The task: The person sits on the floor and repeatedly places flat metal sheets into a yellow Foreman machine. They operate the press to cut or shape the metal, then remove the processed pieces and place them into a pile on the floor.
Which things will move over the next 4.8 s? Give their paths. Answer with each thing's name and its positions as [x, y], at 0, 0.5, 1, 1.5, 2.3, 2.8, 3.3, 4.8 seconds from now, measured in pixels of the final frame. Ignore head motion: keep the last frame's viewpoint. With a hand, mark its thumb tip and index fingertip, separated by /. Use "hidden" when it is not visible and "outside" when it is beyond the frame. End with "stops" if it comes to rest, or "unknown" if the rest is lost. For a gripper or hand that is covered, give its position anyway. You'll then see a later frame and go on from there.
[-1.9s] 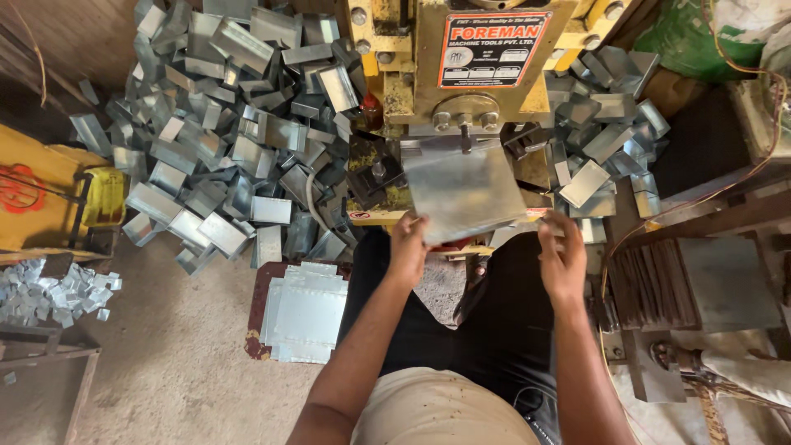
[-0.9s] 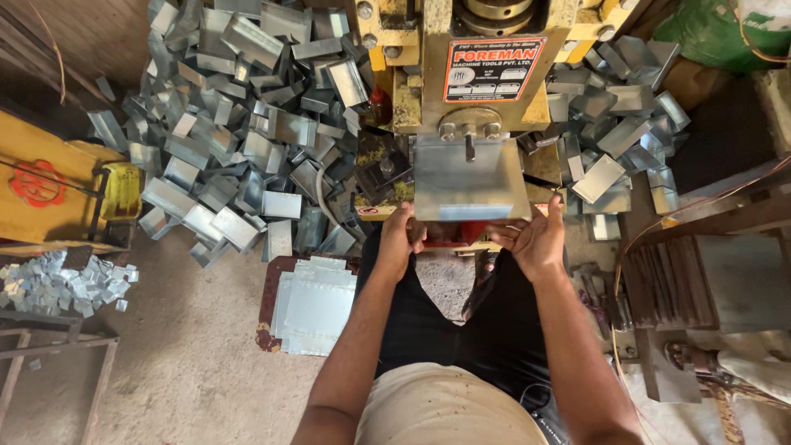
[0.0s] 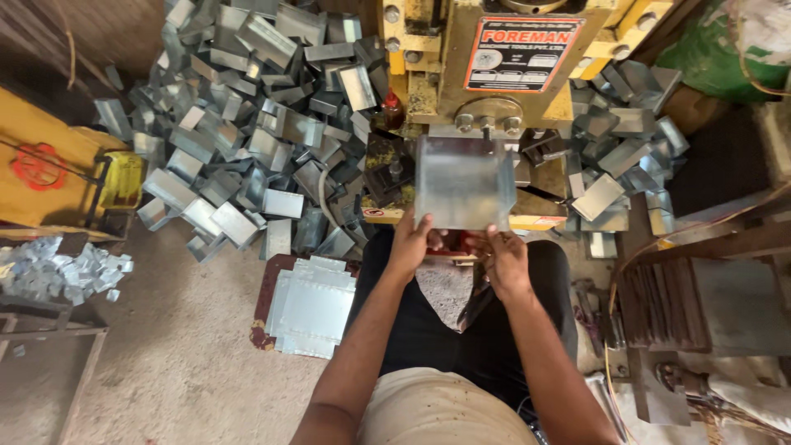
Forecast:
notched galvanized metal sheet: [463, 184] [471, 185] [474, 169] [490, 234] [471, 168] [476, 167] [496, 225] [604, 151]
notched galvanized metal sheet: [311, 308] [311, 308] [311, 308] [311, 308] [311, 308] [311, 308] [311, 308] [291, 262]
left hand: [431, 212]/[430, 198] [434, 237]/[443, 237] [473, 201]/[475, 217] [439, 215]/[451, 227] [431, 200]/[419, 183] [438, 198]/[413, 183] [454, 283]/[452, 251] [258, 289]/[253, 277]
right hand: [493, 226]/[485, 225] [498, 224]/[491, 225] [522, 222]/[502, 226] [554, 209]/[529, 189] [499, 204]/[518, 178] [498, 201]/[533, 179] [565, 225]/[547, 221] [512, 259]/[497, 257]

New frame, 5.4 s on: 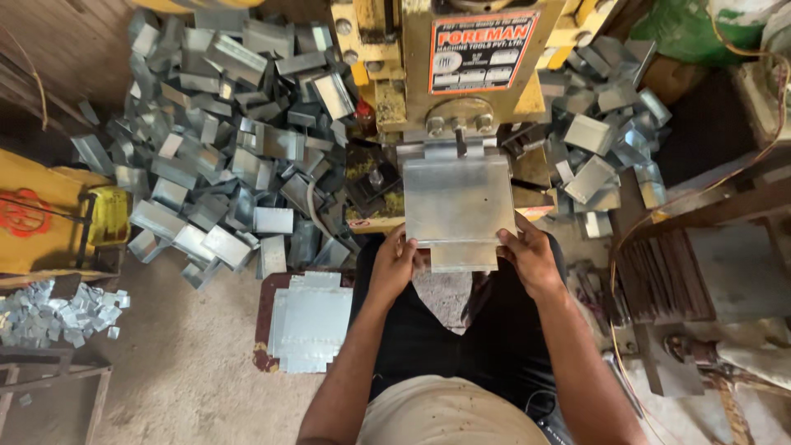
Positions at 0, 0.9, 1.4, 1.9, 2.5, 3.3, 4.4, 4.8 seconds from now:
notched galvanized metal sheet: [459, 201] [463, 170] [487, 187] [454, 201] [451, 184] stops
left hand: [415, 236]/[417, 221] [393, 214]/[413, 214] [415, 228]/[439, 207] [418, 215]/[416, 208] [409, 213]/[407, 209] [383, 207]/[420, 213] [409, 225]/[403, 205] [406, 219]/[397, 198]
right hand: [500, 232]/[501, 210] [543, 185]/[514, 181] [513, 219]/[502, 210] [519, 217]/[519, 201] [517, 211]/[511, 196] [513, 172]/[500, 172] [465, 227]/[459, 232] [461, 220]/[456, 221]

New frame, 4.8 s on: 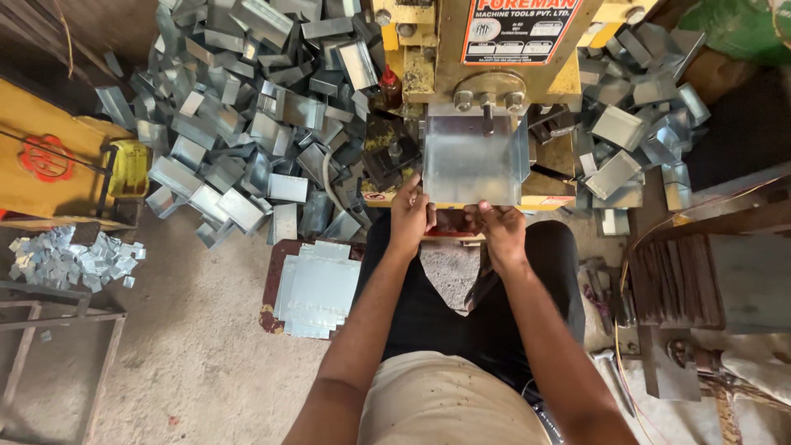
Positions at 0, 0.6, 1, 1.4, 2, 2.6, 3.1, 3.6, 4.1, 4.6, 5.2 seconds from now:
notched galvanized metal sheet: [473, 161] [473, 159] [473, 159] [478, 143] [498, 212] [479, 150] [477, 146] [480, 140] hidden hidden hidden
left hand: [426, 195]/[419, 172] [425, 216]/[438, 197] [437, 256]/[460, 251] [466, 216]/[469, 217] [437, 190]/[457, 206] [439, 181]/[435, 178] [440, 180]/[420, 158] [449, 188]/[424, 157] [347, 266]/[342, 255] [366, 294]/[367, 287] [304, 263]/[295, 255]
right hand: [482, 202]/[477, 203] [482, 203]/[479, 203] [483, 203]/[482, 201] [492, 206]/[492, 205] [574, 191]/[536, 173] [499, 182]/[529, 152] [500, 179]/[525, 154] [518, 173]/[531, 152] [665, 230]/[644, 214] [642, 237]/[610, 252] [565, 224]/[544, 236]

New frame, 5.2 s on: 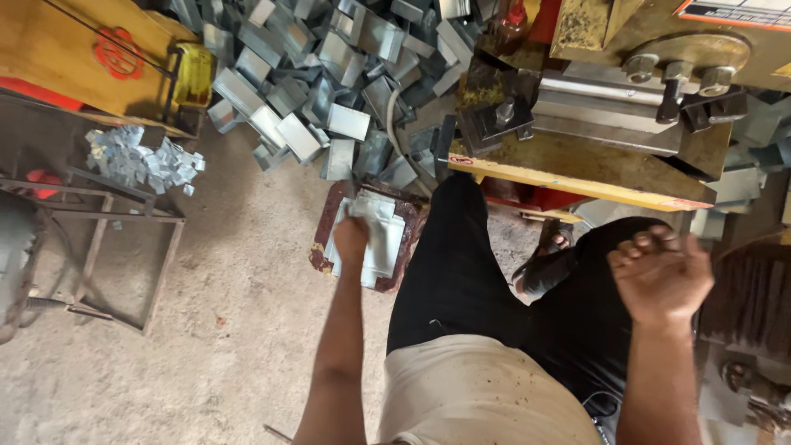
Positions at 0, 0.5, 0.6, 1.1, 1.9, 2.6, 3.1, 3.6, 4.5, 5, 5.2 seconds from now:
notched galvanized metal sheet: [374, 235] [513, 185] [563, 193] [599, 166] [594, 158] [618, 131] [642, 166] [581, 154] [614, 121] [628, 159] [594, 140]
left hand: [360, 212]/[352, 203] [443, 207]/[440, 184] [486, 202]/[486, 181] [530, 189]/[535, 176] [528, 174]/[535, 160] [506, 157]/[539, 162] [564, 215]/[581, 198] [520, 183]/[518, 177] [495, 161]/[529, 168] [553, 187]/[557, 176] [538, 178]/[537, 154]
right hand: [694, 240]/[660, 247] [584, 280]/[585, 238] [602, 261]/[603, 232] [644, 219]/[665, 186] [651, 199]/[662, 172] [726, 185]/[677, 166] [635, 276]/[607, 251] [638, 210]/[645, 185] [717, 183]/[659, 165] [642, 200]/[629, 192] [600, 199]/[578, 197]

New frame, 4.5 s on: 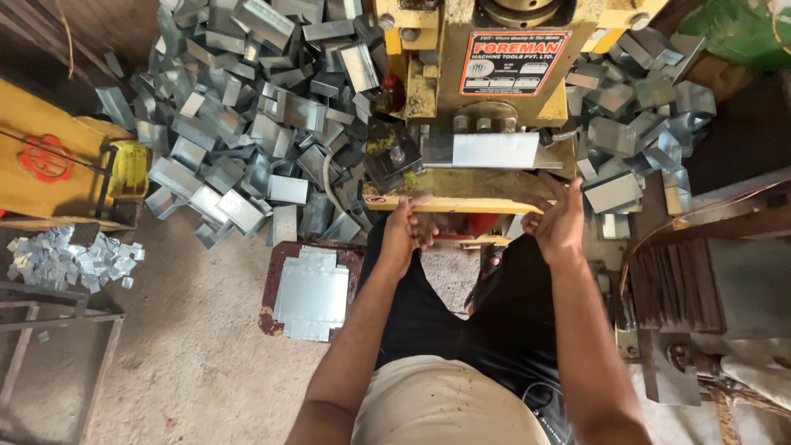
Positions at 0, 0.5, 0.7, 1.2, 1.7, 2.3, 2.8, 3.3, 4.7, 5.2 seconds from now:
notched galvanized metal sheet: [489, 150] [500, 175] [472, 165] [474, 164] [484, 147] [496, 218] [475, 160] [473, 153] hidden hidden
left hand: [400, 195]/[433, 197] [449, 207]/[456, 199] [440, 203]/[437, 185] [446, 226]/[450, 218] [481, 208]/[477, 205] [427, 190]/[451, 202] [440, 193]/[438, 183] [437, 185]/[416, 170] [353, 304]/[356, 286] [353, 296]/[353, 276]
right hand: [572, 182]/[534, 177] [520, 204]/[511, 201] [492, 211]/[476, 213] [489, 206]/[480, 208] [517, 219]/[504, 214] [545, 191]/[523, 173] [491, 196]/[524, 167] [493, 183]/[522, 158] [675, 222]/[666, 228] [661, 236]/[624, 245]

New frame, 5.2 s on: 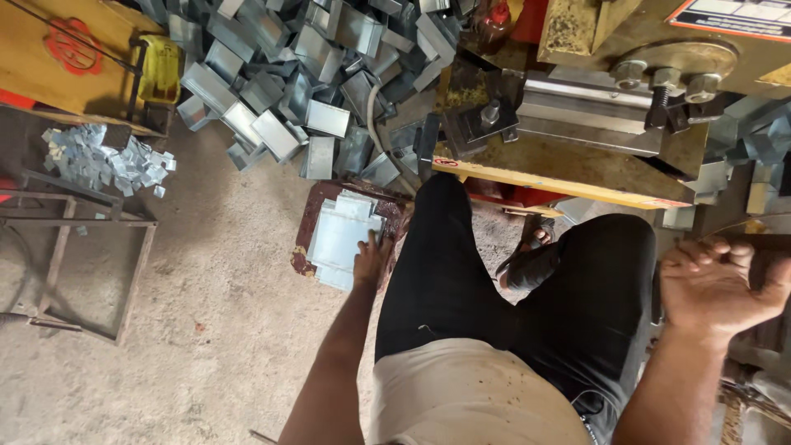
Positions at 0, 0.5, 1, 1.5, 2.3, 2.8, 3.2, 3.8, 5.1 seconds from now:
notched galvanized metal sheet: [345, 241] [347, 239] [342, 238] [352, 241] [335, 245] [340, 239] [343, 247] [344, 206] [577, 194]
left hand: [383, 256]/[386, 236] [317, 259]/[314, 242] [349, 258]/[337, 250] [389, 263]/[374, 227] [362, 266]/[348, 242] [339, 255]/[334, 249] [330, 273]/[321, 275] [320, 224]/[314, 221] [514, 229]/[517, 220]
right hand: [784, 273]/[733, 273] [757, 270]/[711, 267] [746, 283]/[705, 279] [683, 264]/[645, 264] [663, 253]/[628, 253] [657, 252]/[625, 254] [655, 251]/[624, 252] [587, 243]/[562, 246] [629, 239]/[623, 211]

